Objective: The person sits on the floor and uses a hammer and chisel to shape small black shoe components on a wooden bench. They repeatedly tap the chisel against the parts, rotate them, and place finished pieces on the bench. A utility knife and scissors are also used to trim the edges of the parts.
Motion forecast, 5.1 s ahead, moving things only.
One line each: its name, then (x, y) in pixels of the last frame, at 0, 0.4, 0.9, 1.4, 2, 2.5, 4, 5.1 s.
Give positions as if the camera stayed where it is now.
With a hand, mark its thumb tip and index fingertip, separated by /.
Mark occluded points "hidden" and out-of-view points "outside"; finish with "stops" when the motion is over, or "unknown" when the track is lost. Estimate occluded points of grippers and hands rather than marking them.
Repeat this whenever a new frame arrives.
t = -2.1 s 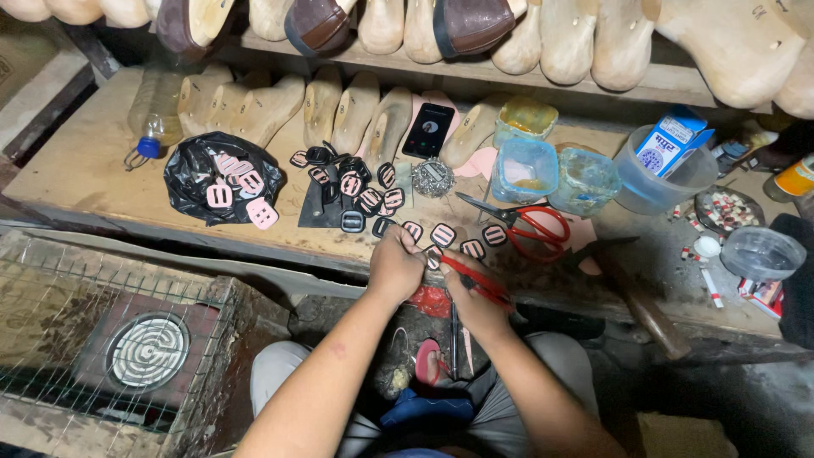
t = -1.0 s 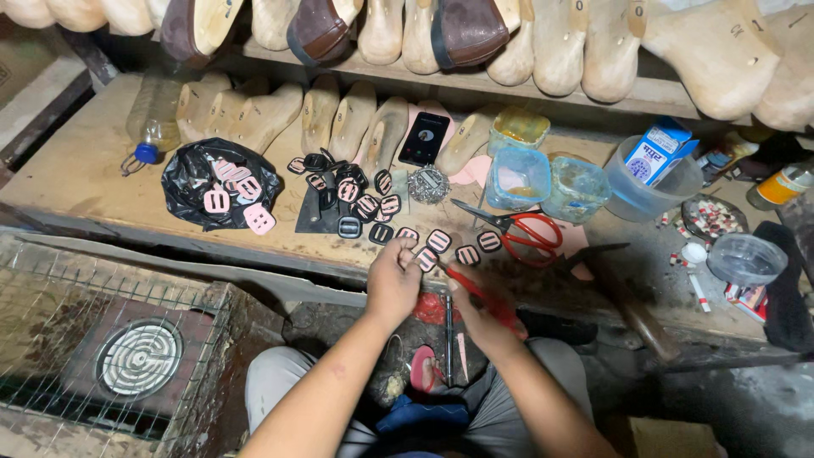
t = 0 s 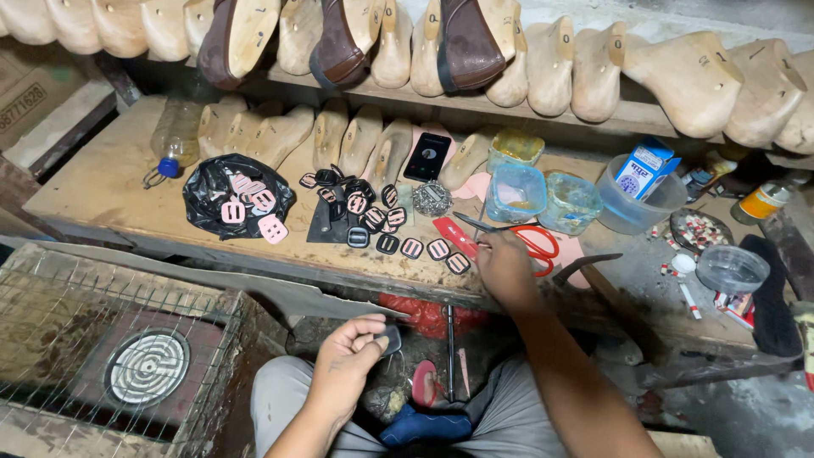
red-handled scissors: (509, 234) (511, 237) (483, 267) (426, 366) (427, 367) stops
small black and pink square buckle piece: (388, 340) (368, 340) (361, 313) (364, 298) (368, 304) (370, 306) stops
left hand: (382, 342)/(384, 326) (364, 339)/(367, 323) (354, 320)/(349, 297) (349, 298)/(356, 299) (346, 301)/(354, 300) (351, 301)/(360, 304) (354, 295)/(358, 301) (357, 298)/(370, 312)
right hand: (482, 247)/(482, 234) (524, 255)/(529, 240) (491, 290)/(486, 277) (436, 381)/(425, 380) (461, 378)/(426, 384) (440, 389)/(435, 388) (438, 397)/(431, 398) (435, 397)/(451, 395)

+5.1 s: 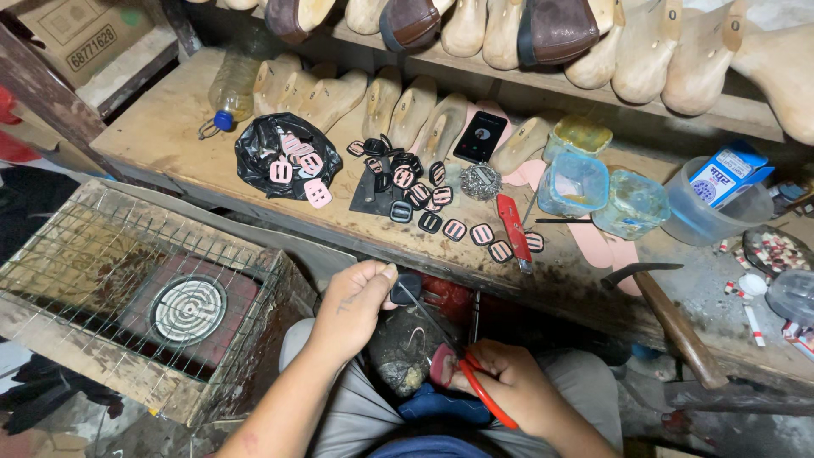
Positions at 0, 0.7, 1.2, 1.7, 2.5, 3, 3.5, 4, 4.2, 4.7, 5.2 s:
red-handled scissors: (460, 355) (456, 358) (457, 360) (457, 357) (452, 360) (457, 358) (456, 360) (509, 289) (560, 262) stops
small black and pink square buckle piece: (406, 288) (404, 276) (404, 290) (406, 291) (402, 281) (404, 287) (403, 291) (377, 284) (396, 295) (426, 305) (440, 315)
left hand: (392, 272)/(403, 288) (399, 285)/(403, 272) (389, 282)/(399, 287) (391, 284)/(400, 291) (393, 287)/(397, 279) (389, 274)/(398, 281) (387, 277)/(399, 290) (366, 275)/(373, 270) (391, 303)/(392, 278) (424, 309)/(427, 297) (439, 332)/(445, 315)
right hand: (456, 381)/(473, 381) (462, 382)/(451, 384) (461, 380)/(451, 379) (457, 376)/(457, 380) (452, 381)/(444, 381) (469, 375)/(453, 384) (452, 381)/(461, 386) (514, 314)/(529, 296) (559, 280)/(572, 266) (537, 275)/(539, 267) (452, 319)/(448, 304)

